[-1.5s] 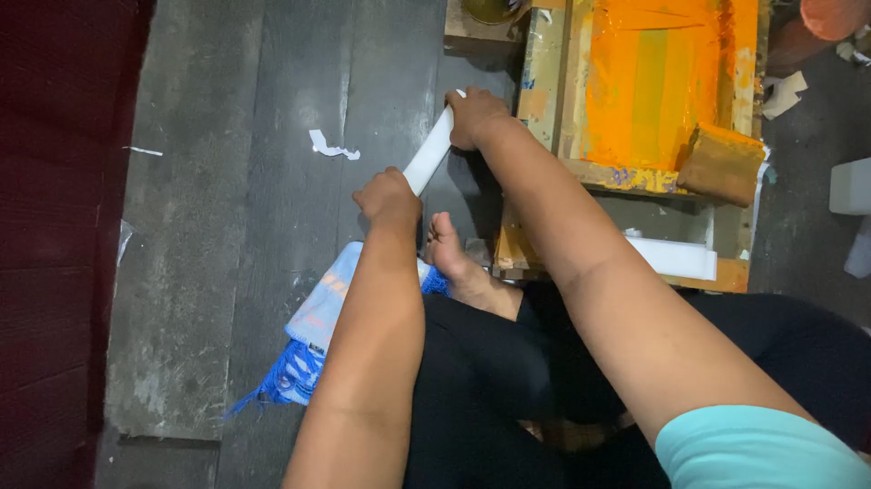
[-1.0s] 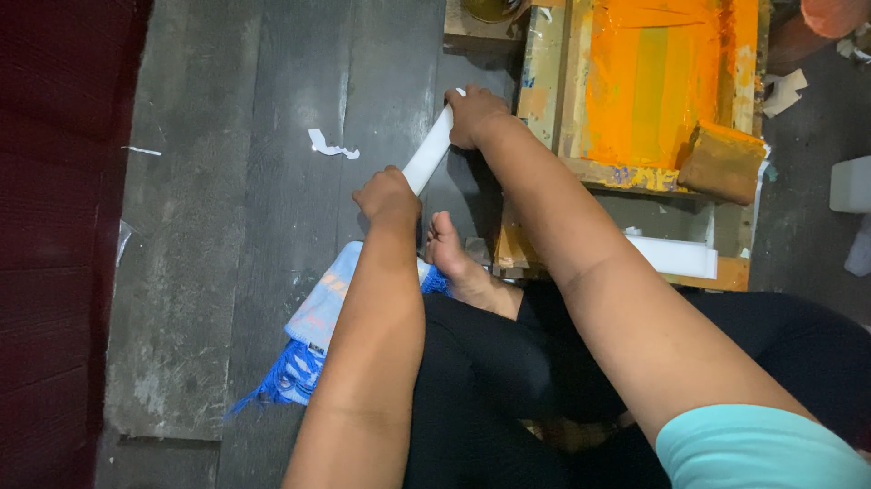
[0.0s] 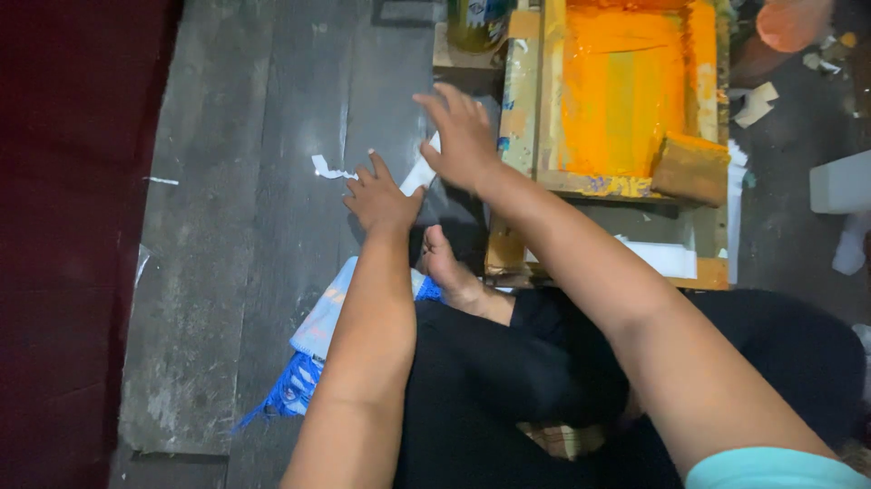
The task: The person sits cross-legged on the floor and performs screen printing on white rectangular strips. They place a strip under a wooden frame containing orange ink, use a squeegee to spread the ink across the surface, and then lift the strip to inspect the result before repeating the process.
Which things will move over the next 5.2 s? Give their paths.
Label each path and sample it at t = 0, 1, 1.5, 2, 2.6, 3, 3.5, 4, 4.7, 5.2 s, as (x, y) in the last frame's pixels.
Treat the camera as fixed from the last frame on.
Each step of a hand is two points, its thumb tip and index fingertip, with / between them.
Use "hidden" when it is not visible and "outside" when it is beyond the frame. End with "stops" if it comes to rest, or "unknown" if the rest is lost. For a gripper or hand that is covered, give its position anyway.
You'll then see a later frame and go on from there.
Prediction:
single translucent white strip: hidden hidden hidden hidden hidden hidden hidden hidden (623, 260) (640, 251)
left hand: (423, 186)/(370, 152) (610, 270)/(608, 202) (600, 284)/(608, 232) (590, 274)/(602, 240) (591, 274)/(591, 244) (589, 273)/(591, 242) (589, 274)/(591, 244) (588, 273)/(591, 243) (589, 274)/(592, 243) (598, 243)/(592, 221)
right hand: (423, 143)/(415, 98) (659, 270)/(654, 230) (659, 286)/(639, 243) (660, 280)/(644, 250) (669, 281)/(652, 250) (667, 282)/(657, 253) (667, 283)/(659, 255) (663, 280)/(661, 256) (661, 248)/(656, 252) (669, 234)/(656, 233)

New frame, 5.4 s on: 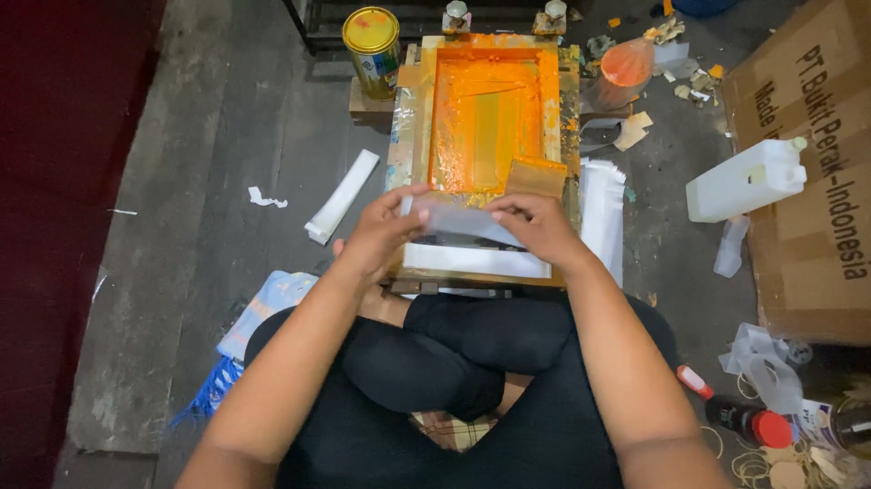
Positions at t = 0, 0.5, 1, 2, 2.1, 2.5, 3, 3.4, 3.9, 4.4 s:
single translucent white strip: (465, 221) (462, 179) (472, 169) (486, 186) (477, 183) (445, 173) (442, 170) (439, 168) (414, 195) (394, 204)
left hand: (432, 214)/(428, 186) (392, 178)/(400, 176) (395, 182)/(401, 182) (405, 190)/(414, 191) (397, 188)/(406, 188) (370, 177)/(377, 179) (366, 174)/(373, 169) (362, 173)/(372, 167) (419, 196)/(430, 171) (438, 205)/(445, 185)
right hand: (494, 214)/(486, 206) (501, 203)/(510, 175) (512, 170)/(494, 157) (479, 178)/(474, 165) (485, 176)/(479, 163) (500, 164)/(494, 150) (508, 164)/(497, 151) (513, 166)/(506, 155) (468, 193)/(466, 181) (445, 210)/(446, 196)

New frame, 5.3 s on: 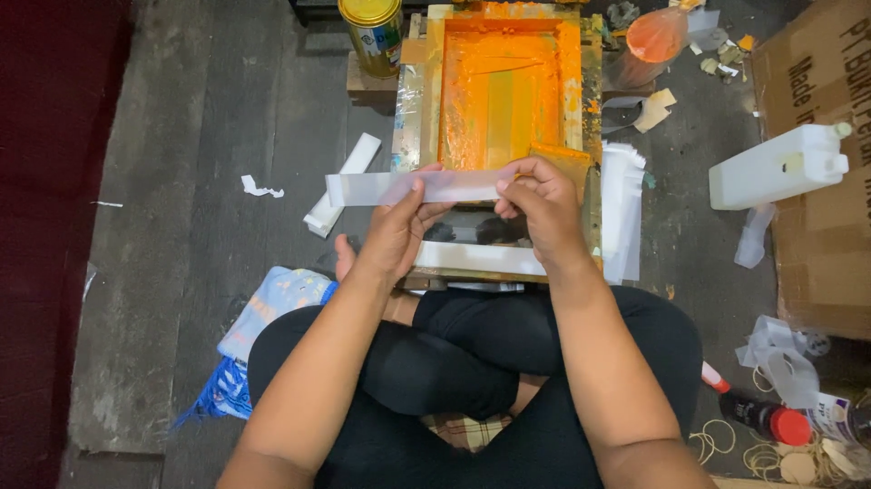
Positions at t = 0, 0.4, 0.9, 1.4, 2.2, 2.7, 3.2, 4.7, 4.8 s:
single translucent white strip: (418, 187) (454, 172) (467, 163) (466, 160) (471, 159) (478, 162) (479, 156) (517, 185) (510, 182)
left hand: (420, 181)/(435, 166) (406, 174)/(421, 160) (384, 168)/(385, 154) (383, 169)/(378, 159) (385, 171)/(379, 161) (382, 177)/(386, 160) (354, 164)/(388, 145) (415, 189)/(423, 164) (421, 190)/(422, 169)
right hand: (500, 182)/(500, 171) (538, 168)/(540, 160) (551, 161)/(553, 152) (547, 162)/(549, 152) (555, 162)/(553, 153) (573, 178)/(569, 159) (596, 165)/(571, 142) (588, 167)/(522, 123) (589, 166)/(528, 123)

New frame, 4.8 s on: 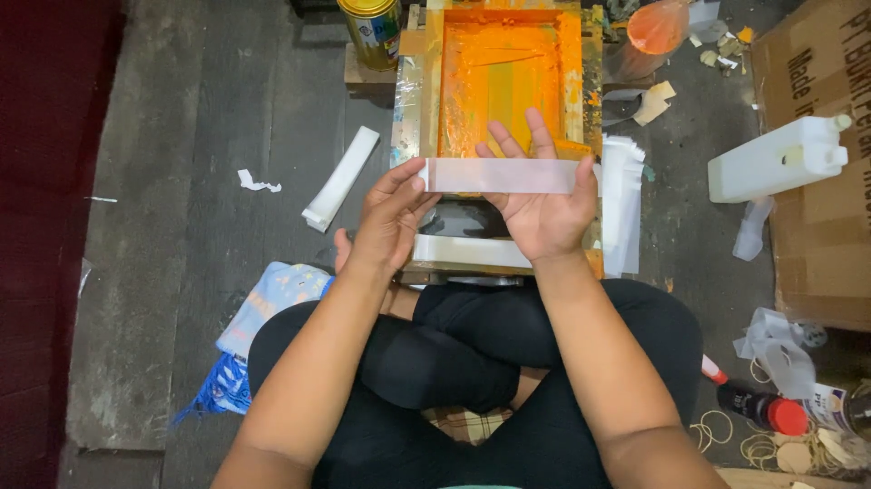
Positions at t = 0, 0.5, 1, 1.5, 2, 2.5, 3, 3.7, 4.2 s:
single translucent white strip: (512, 175) (531, 187) (543, 196) (549, 199) (527, 193) (476, 182) (438, 170) (403, 187) (395, 199)
left hand: (422, 184)/(423, 162) (442, 193)/(430, 160) (453, 200)/(437, 160) (456, 203)/(448, 173) (440, 193)/(435, 171) (394, 176)/(391, 162) (359, 168)/(351, 157) (438, 192)/(447, 159) (443, 191)/(443, 167)
right hand: (592, 158)/(530, 115) (517, 186)/(485, 139) (467, 203)/(464, 166) (464, 198)/(455, 173) (479, 188)/(467, 170) (498, 181)/(486, 162) (513, 170)/(501, 154) (488, 177)/(465, 160) (465, 194)/(449, 173)

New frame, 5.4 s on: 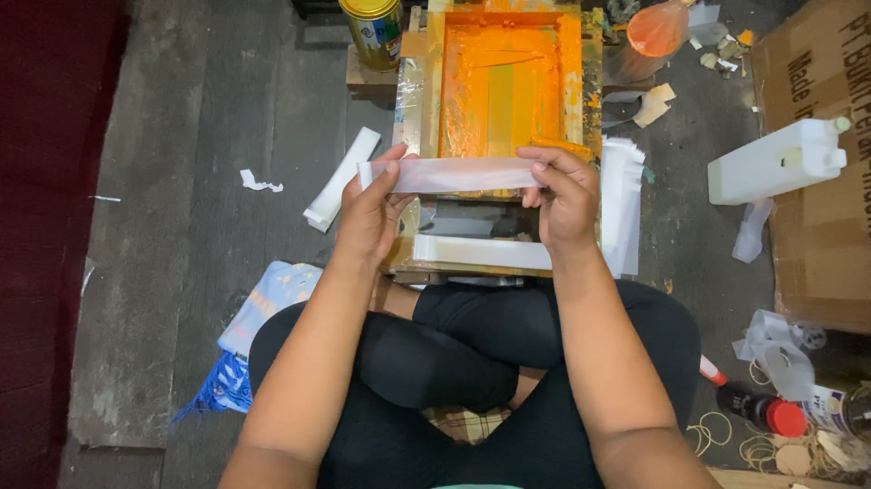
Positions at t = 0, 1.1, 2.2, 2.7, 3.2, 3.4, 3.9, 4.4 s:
single translucent white strip: (453, 174) (473, 178) (487, 188) (495, 158) (481, 172) (476, 167) (485, 208) (472, 245)
left hand: (396, 167)/(398, 150) (399, 167)/(403, 154) (433, 187)/(423, 170) (456, 205)/(452, 184) (474, 230)/(474, 206) (472, 227)/(471, 202) (460, 235)/(468, 215) (441, 261)/(459, 234)
right hand: (538, 168)/(524, 148) (491, 189)/(490, 195) (465, 208)/(476, 201) (489, 180)/(497, 190) (490, 179)/(493, 185) (492, 175)/(492, 183) (510, 204)/(524, 167) (523, 193)/(514, 155)

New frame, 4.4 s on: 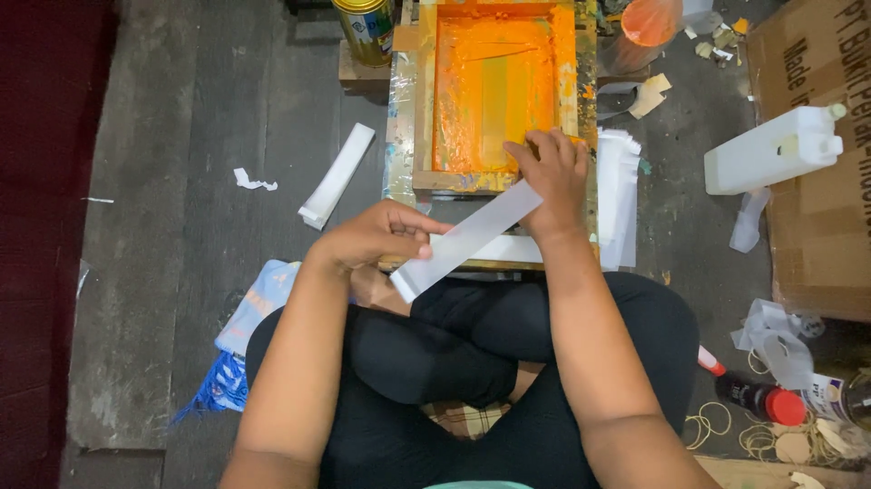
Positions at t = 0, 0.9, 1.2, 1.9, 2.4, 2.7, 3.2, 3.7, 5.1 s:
single translucent white strip: (467, 239) (452, 200) (470, 195) (471, 164) (476, 161) (478, 159) (489, 155) (488, 155) (490, 193)
wooden screen frame with orange ink: (497, 87) (499, 65) (500, 55) (505, 34) (505, 35) (507, 36) (508, 37) (506, 39) (502, 80)
wooden squeegee: (558, 155) (572, 115) (579, 92) (587, 66) (587, 69) (588, 70) (587, 70) (586, 72) (544, 152)
left hand: (436, 255)/(453, 228) (433, 217)/(438, 191) (461, 209)/(456, 178) (487, 243)/(483, 198) (492, 250)/(485, 207) (496, 246)/(487, 209) (497, 247)/(489, 207) (495, 248)/(489, 211) (460, 190)/(441, 150)
right hand: (519, 185)/(508, 148) (511, 151)/(518, 133) (515, 135)/(523, 112) (521, 104)/(527, 85) (519, 107)/(526, 90) (519, 108)/(527, 89) (520, 112)/(526, 92) (518, 114)/(527, 92) (505, 185)/(523, 116)

